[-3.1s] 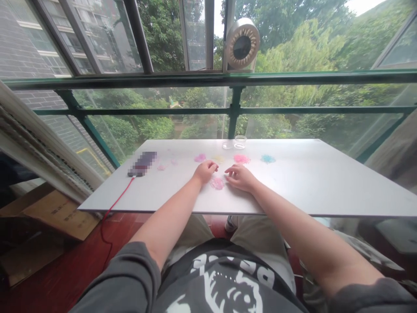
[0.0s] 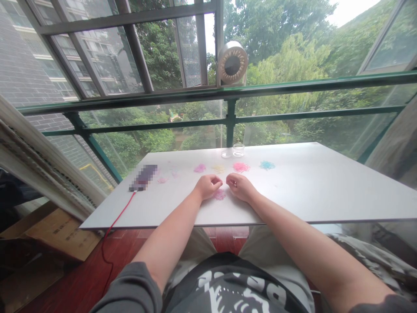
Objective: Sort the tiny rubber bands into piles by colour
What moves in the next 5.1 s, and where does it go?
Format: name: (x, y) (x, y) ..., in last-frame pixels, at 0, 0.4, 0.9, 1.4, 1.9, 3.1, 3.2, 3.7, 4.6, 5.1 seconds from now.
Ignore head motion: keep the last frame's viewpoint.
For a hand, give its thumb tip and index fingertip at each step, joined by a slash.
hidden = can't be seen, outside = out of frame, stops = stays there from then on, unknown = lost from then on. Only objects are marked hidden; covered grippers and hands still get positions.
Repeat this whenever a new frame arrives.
left hand: (221, 184)/(222, 184) (214, 176)/(215, 178) (220, 184)/(219, 185) stops
right hand: (230, 183)/(228, 185) (236, 175)/(235, 177) (231, 184)/(229, 185) stops

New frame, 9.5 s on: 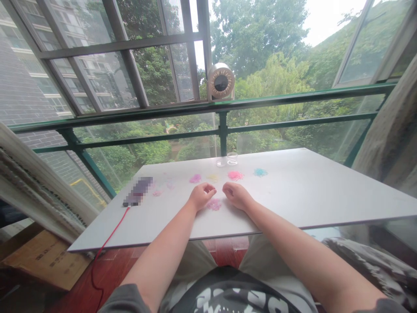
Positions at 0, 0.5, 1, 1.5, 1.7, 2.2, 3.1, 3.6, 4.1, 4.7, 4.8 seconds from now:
tiny pink rubber band: (223, 190) (226, 188) (240, 178) (239, 179) (238, 179) (239, 177) hidden hidden hidden hidden hidden
left hand: (216, 192)/(215, 191) (214, 191)/(214, 193) (214, 192)/(214, 193) (215, 192)/(214, 193) (215, 192)/(215, 193) (215, 192)/(214, 193) (217, 203)/(217, 195) (216, 200)/(216, 197) (212, 195)/(214, 193) (219, 200)/(221, 199) (219, 199)/(220, 199)
right hand: (226, 192)/(224, 194) (228, 190)/(226, 191) (242, 178)/(240, 179) (241, 179)/(238, 179) (240, 179)/(238, 179) (243, 179)/(238, 175) (221, 201)/(220, 201) (223, 198)/(222, 199) (227, 193)/(224, 192) (235, 189)/(228, 190) (234, 189)/(228, 191)

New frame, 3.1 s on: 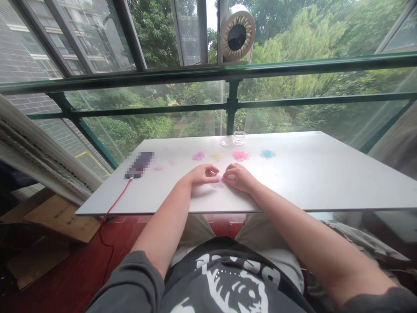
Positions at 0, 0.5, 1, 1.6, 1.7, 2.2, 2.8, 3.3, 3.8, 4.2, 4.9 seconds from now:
small tangle of pale rubber bands: hidden (219, 175) (216, 170) (223, 174) (222, 174) (221, 171) (220, 170) (221, 169) (221, 170) (215, 163) (206, 159)
left hand: (219, 181)/(219, 174) (217, 178)/(218, 175) (214, 173)/(216, 171) (221, 178)/(223, 178) (222, 177)/(222, 178) (221, 173)/(221, 172) (220, 172)/(220, 171) (221, 170)/(220, 171) (221, 171)/(219, 171) (213, 162)/(214, 164) (203, 157)/(205, 159)
right hand: (223, 179)/(222, 179) (225, 177)/(224, 178) (229, 172)/(226, 171) (238, 168)/(231, 169) (238, 169)/(231, 170) (230, 173)/(226, 174) (222, 186)/(222, 179) (225, 178)/(223, 179) (223, 185)/(223, 177) (216, 191)/(216, 170) (220, 173)/(219, 174)

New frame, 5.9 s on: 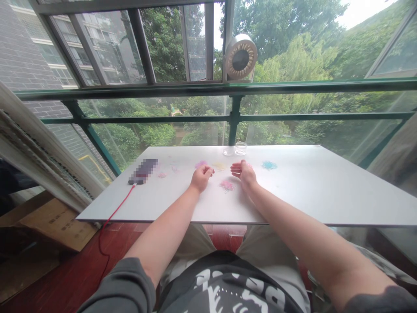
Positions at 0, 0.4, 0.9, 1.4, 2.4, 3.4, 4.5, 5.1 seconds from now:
small tangle of pale rubber bands: (213, 171) (218, 174) (223, 172) (226, 179) (227, 175) (226, 174) (227, 174) (229, 172)
left hand: (211, 170)/(212, 173) (218, 174)/(217, 176) (225, 172)/(223, 176) (225, 179)/(226, 180) (223, 176)/(224, 179) stops
right hand: (240, 161)/(230, 167) (223, 179)/(222, 177) (225, 173)/(225, 173) (226, 180)/(228, 183) (232, 176)/(231, 177) (229, 176)/(229, 177) (230, 174)/(230, 175) (235, 169)/(236, 170)

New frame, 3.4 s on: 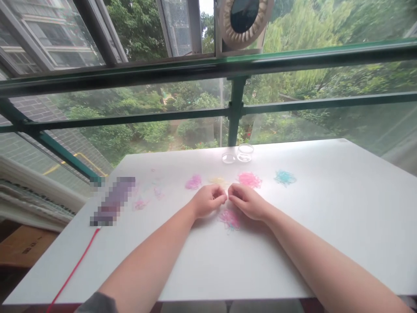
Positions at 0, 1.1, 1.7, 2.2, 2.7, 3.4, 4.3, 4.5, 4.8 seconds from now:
right hand: (232, 198)/(232, 200) (233, 197)/(234, 199) (240, 189)/(242, 192) (236, 195)/(238, 198) (234, 193)/(237, 197) (232, 194)/(236, 197) (230, 197)/(231, 198) stops

